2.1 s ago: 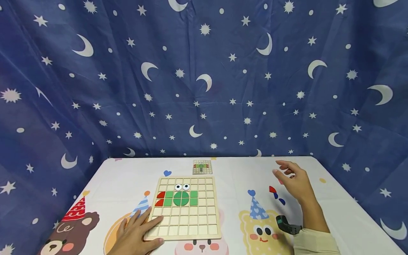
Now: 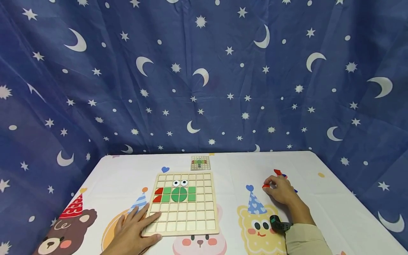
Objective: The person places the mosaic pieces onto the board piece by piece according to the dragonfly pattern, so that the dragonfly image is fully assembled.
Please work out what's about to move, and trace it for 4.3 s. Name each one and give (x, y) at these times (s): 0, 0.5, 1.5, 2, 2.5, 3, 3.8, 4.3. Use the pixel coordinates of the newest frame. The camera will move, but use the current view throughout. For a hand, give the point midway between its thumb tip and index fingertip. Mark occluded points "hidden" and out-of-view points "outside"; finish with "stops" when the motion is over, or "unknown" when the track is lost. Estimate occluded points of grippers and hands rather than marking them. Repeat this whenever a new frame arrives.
red quarter-circle mosaic piece: (266, 186) (265, 187) (264, 170) (235, 171) (205, 177) (201, 185) (200, 191) (200, 191)
right hand: (264, 187) (263, 188) (260, 171) (231, 171) (200, 177) (196, 186) (199, 186) (212, 167)

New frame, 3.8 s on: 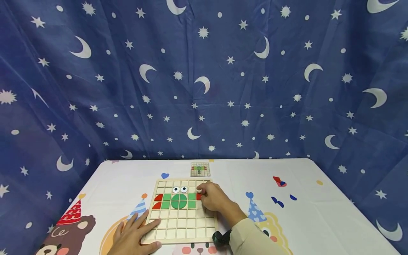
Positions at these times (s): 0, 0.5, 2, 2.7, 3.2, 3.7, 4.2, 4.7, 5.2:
red quarter-circle mosaic piece: (277, 179) (277, 179) (277, 179) (272, 182) (271, 191) (271, 188) (274, 179) (265, 177) (242, 180)
right hand: (199, 192) (213, 173) (280, 178) (274, 182) (272, 185) (269, 191) (269, 180) (260, 178) (237, 182)

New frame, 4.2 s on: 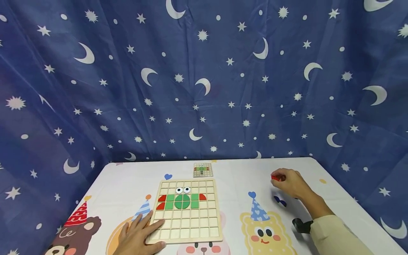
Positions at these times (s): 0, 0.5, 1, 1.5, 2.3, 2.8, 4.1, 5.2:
red quarter-circle mosaic piece: (275, 178) (265, 176) (243, 179) (216, 185) (202, 196) (203, 201) (202, 205) (202, 205)
right hand: (271, 179) (261, 177) (238, 181) (211, 186) (198, 196) (199, 201) (223, 176) (282, 169)

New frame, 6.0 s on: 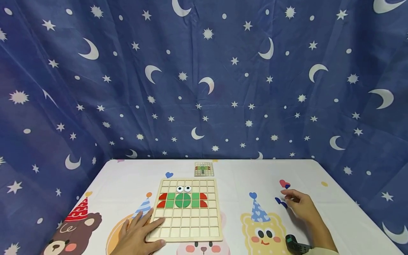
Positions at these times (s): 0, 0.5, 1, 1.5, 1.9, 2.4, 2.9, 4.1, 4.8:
blue half-circle mosaic piece: (278, 200) (278, 200) (278, 198) (275, 190) (266, 185) (241, 189) (214, 194) (186, 209) (184, 212)
right hand: (283, 196) (277, 201) (277, 199) (273, 191) (264, 186) (239, 191) (212, 195) (184, 212) (186, 214)

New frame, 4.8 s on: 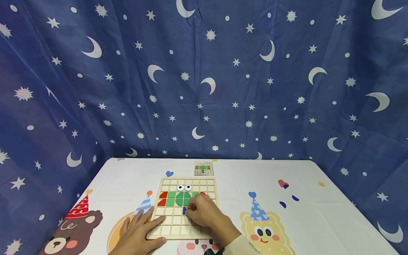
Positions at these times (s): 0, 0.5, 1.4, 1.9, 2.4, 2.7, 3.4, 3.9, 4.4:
blue half-circle mosaic piece: (283, 205) (283, 205) (283, 205) (283, 205) (283, 203) (284, 206) (286, 207) (283, 196) (268, 186)
right hand: (187, 212) (206, 195) (279, 182) (285, 190) (283, 203) (284, 207) (283, 208) (280, 198) (266, 188)

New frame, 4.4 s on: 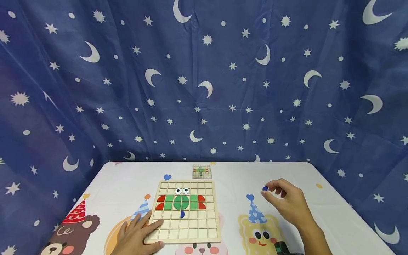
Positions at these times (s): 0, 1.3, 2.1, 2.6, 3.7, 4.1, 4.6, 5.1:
blue half-circle mosaic piece: (265, 188) (187, 194) (175, 205) (177, 212) stops
right hand: (263, 190) (185, 196) (173, 206) (174, 213) (189, 193) (209, 179) (243, 174) (273, 170)

